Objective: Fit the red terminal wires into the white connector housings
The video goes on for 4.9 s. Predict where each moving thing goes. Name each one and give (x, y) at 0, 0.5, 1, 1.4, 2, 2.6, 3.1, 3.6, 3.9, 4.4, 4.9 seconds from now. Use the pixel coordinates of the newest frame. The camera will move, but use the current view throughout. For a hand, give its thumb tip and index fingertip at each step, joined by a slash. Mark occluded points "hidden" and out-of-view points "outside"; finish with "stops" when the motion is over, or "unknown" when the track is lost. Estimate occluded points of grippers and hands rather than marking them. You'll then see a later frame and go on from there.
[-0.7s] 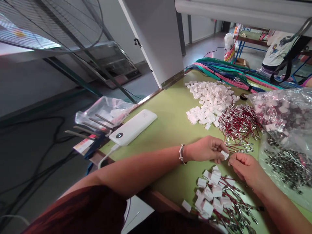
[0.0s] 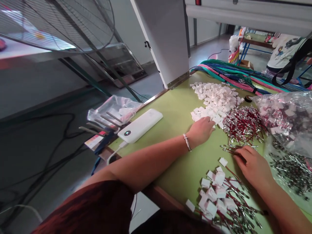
white connector housing: hidden (212, 129) (226, 147) (228, 151) (226, 157) hidden hidden hidden hidden hidden hidden
red terminal wire: (233, 151) (236, 152) (236, 154) (236, 161) (237, 165) hidden hidden hidden hidden hidden hidden
white connector housing: hidden hidden hidden hidden hidden hidden (223, 140) (226, 144) (228, 150) (227, 147) (227, 154)
red terminal wire: hidden hidden hidden hidden hidden (234, 151) (237, 150) (237, 153) (237, 154) (238, 154) (234, 160)
left hand: (213, 129)/(212, 127) (213, 131)/(215, 131) (229, 150)/(231, 147) (228, 154)/(233, 152) (229, 147)/(228, 141) (213, 130)/(220, 128) (225, 141)/(225, 140) (228, 146)/(228, 144) (230, 151)/(229, 149) (229, 149)/(228, 147) (231, 159)/(231, 156)
right hand: (236, 155)/(234, 155) (240, 156)/(239, 159) (236, 157)/(235, 165) (235, 159)/(238, 170) (230, 163)/(234, 174) (238, 154)/(236, 157) (239, 154)/(235, 154) (238, 156)/(233, 162) (238, 157)/(231, 158) (239, 155)/(234, 160) (233, 160)/(235, 168)

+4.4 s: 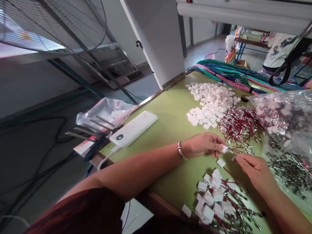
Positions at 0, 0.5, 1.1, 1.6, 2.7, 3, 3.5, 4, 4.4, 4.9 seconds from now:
white connector housing: (224, 149) (224, 156) (218, 167) (217, 165) (217, 165) (217, 165) (217, 165) hidden hidden hidden
red terminal wire: (235, 155) (231, 161) (227, 173) (230, 177) (230, 177) (230, 177) hidden hidden hidden hidden
white connector housing: hidden hidden hidden (210, 133) (223, 152) (224, 152) (224, 157) (213, 163) stops
red terminal wire: hidden hidden hidden (235, 150) (233, 155) (233, 156) (232, 158) (229, 174) (229, 174) hidden
white connector housing: hidden hidden hidden hidden hidden hidden hidden hidden (213, 131) (221, 145)
red terminal wire: hidden hidden hidden hidden hidden hidden hidden (234, 149) (238, 148) (229, 156)
left hand: (226, 151)/(225, 148) (228, 161)/(228, 157) (212, 127)/(212, 124) (211, 125)/(212, 129) (225, 160)/(227, 153) (225, 160)/(228, 153) (227, 165)/(226, 156) (210, 128)/(214, 128) (213, 133)/(218, 131) (224, 145)/(225, 143)
right hand: (237, 157)/(231, 161) (231, 162)/(232, 170) (226, 173)/(227, 176) (237, 153)/(237, 154) (236, 158)/(231, 156) (235, 158)/(231, 158) (232, 160)/(230, 163) (238, 151)/(236, 149) (240, 152)/(239, 151) (231, 159)/(228, 162)

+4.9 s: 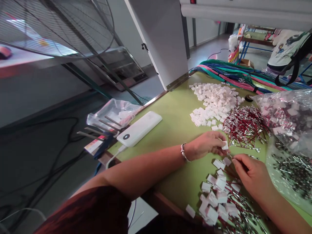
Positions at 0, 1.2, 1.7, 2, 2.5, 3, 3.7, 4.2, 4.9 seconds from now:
white connector housing: (225, 146) (229, 158) hidden hidden hidden hidden hidden hidden hidden
white connector housing: hidden hidden hidden hidden (217, 132) (227, 149) (228, 153) (229, 159) (230, 160)
red terminal wire: hidden (245, 155) (245, 155) (237, 155) (239, 159) (240, 156) (237, 157) (236, 162) (236, 163)
left hand: (228, 146)/(229, 144) (236, 164)/(232, 162) (217, 131)/(216, 127) (216, 130)/(217, 131) (219, 135)/(219, 132) (229, 155)/(230, 148) (231, 161)/(231, 155) (232, 168)/(232, 160) (233, 169)/(232, 161)
right hand: (235, 160)/(232, 163) (236, 163)/(235, 171) (236, 173)/(233, 174) (240, 155)/(239, 159) (242, 159)/(242, 163) (241, 156)/(239, 161) (238, 160)/(235, 163) (237, 162)/(236, 170) (234, 161)/(235, 171)

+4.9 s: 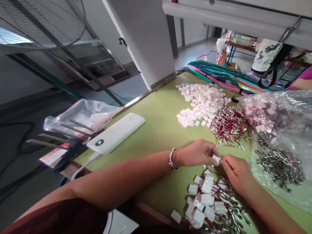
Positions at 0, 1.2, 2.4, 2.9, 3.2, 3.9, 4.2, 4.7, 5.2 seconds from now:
white connector housing: hidden hidden (213, 148) (216, 154) (218, 154) (218, 155) (205, 171) stops
red terminal wire: hidden (226, 151) (222, 157) (223, 162) (223, 159) (225, 160) (212, 174) (218, 177) (218, 177)
left hand: (219, 168)/(219, 160) (208, 132)/(205, 133) (217, 142)/(218, 147) (218, 158)/(220, 156) (222, 158)/(219, 155) (219, 152)/(220, 148) (217, 141)/(212, 138) (213, 141)/(213, 144) (228, 144)/(231, 149)
right hand: (221, 161)/(222, 170) (228, 153)/(228, 155) (223, 158)/(221, 161) (222, 162)/(224, 171) (221, 160)/(222, 169) (222, 161)/(222, 169) (212, 176)/(215, 184) (231, 163)/(233, 169) (263, 151)/(261, 153)

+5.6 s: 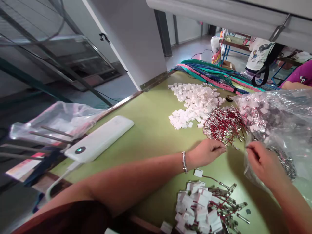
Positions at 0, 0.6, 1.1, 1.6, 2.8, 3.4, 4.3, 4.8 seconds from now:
red terminal wire: (225, 147) (224, 154) (221, 151) (214, 157) (228, 156) (227, 159) hidden hidden
small metal fuse: (245, 147) (230, 155) (230, 155) hidden hidden hidden hidden hidden
left hand: (226, 151)/(224, 157) (224, 155)/(223, 160) (220, 138)/(216, 137) (203, 129)/(200, 127) (219, 152)/(218, 148) (222, 159)/(219, 153) (220, 176)/(206, 175) (223, 164)/(216, 167)
right hand: (247, 151)/(246, 151) (232, 158)/(228, 159) (231, 159)/(230, 162) (220, 159)/(221, 161) (233, 158)/(232, 162) (230, 160)/(228, 165) (245, 147)/(243, 153) (238, 127)/(240, 130)

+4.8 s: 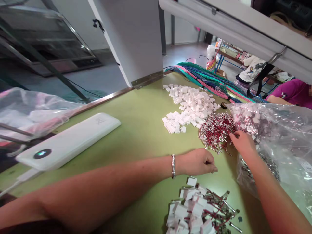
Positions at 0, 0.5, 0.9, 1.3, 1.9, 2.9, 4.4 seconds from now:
red terminal wire: (229, 136) (233, 143) (225, 153) (220, 152) (218, 156) (217, 161) (204, 177)
small metal fuse: hidden hidden hidden hidden (243, 155) (224, 163) (213, 185)
left hand: (217, 171)/(210, 174) (217, 170)/(210, 173) (223, 153)/(217, 165) (214, 145)/(215, 154) (216, 158)/(214, 164) (215, 165)/(211, 173) (216, 155)/(217, 158)
right hand: (232, 134)/(233, 136) (235, 137)/(236, 140) (236, 158)/(236, 157) (230, 168)/(224, 162) (243, 157)/(240, 156) (225, 167)/(220, 168) (236, 156)/(234, 157)

